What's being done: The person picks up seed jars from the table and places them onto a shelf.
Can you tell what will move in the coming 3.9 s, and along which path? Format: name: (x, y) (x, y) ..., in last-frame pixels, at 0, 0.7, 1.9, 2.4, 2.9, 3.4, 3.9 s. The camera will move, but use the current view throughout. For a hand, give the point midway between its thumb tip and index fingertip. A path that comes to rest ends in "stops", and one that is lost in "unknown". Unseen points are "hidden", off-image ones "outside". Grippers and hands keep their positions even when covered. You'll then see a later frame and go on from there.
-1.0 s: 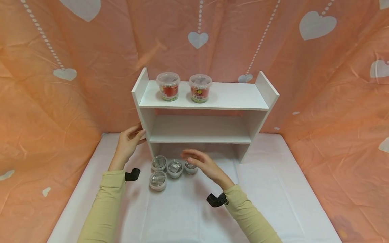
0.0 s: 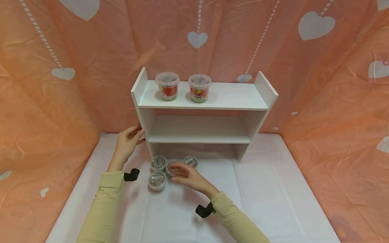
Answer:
right hand: (168, 173) (165, 179) (159, 180) (159, 181) (155, 184) stops

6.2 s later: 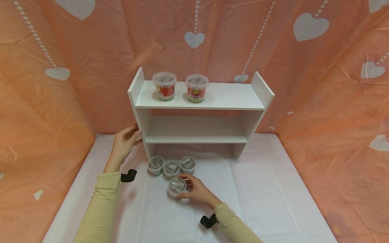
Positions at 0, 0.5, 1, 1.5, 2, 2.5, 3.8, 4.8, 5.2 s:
clear seed jar with red label: (177, 188) (184, 186) (193, 185) (203, 177) (210, 169) (214, 162) (226, 135) (231, 113) (230, 105)
right hand: (175, 186) (181, 185) (191, 182) (201, 176) (207, 168) (213, 160) (225, 133) (232, 109) (231, 99)

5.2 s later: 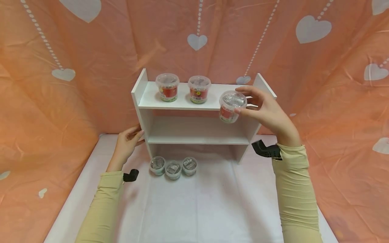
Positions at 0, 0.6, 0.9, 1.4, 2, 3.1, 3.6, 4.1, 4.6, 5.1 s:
clear seed jar with red label: (232, 107) (232, 100) (232, 98) (231, 95) (231, 93) stops
right hand: (233, 100) (232, 93) (232, 91) (233, 88) (232, 86) (237, 85) (247, 90) (251, 103) (245, 120) (228, 139)

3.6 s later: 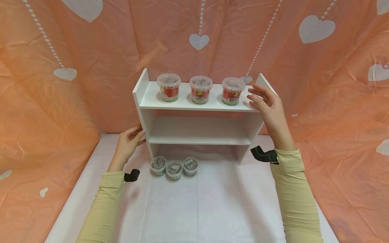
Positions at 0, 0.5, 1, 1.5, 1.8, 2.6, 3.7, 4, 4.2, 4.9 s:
right hand: (249, 90) (253, 104) (246, 121) (229, 140) (224, 146) (212, 156) (200, 160) (198, 160) (196, 161) (192, 165)

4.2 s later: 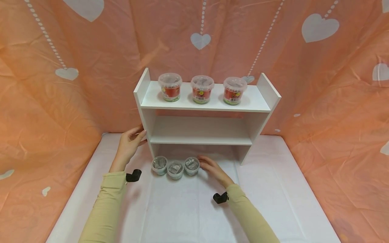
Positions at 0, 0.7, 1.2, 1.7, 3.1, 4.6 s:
clear seed jar with green label: (191, 166) (191, 166) (192, 166) (192, 166) (200, 167) (211, 162)
right hand: (197, 161) (193, 165) (192, 166) (191, 166) (198, 166) (209, 161)

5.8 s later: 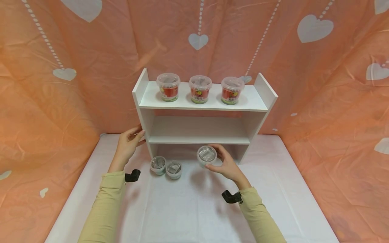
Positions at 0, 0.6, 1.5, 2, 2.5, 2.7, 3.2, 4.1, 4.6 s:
clear seed jar with green label: (207, 157) (203, 151) (193, 135) (187, 133) (183, 133) (181, 133) (179, 132) (174, 129) (171, 128)
right hand: (204, 156) (201, 150) (191, 134) (185, 131) (182, 131) (182, 131) (180, 131) (175, 127) (174, 126)

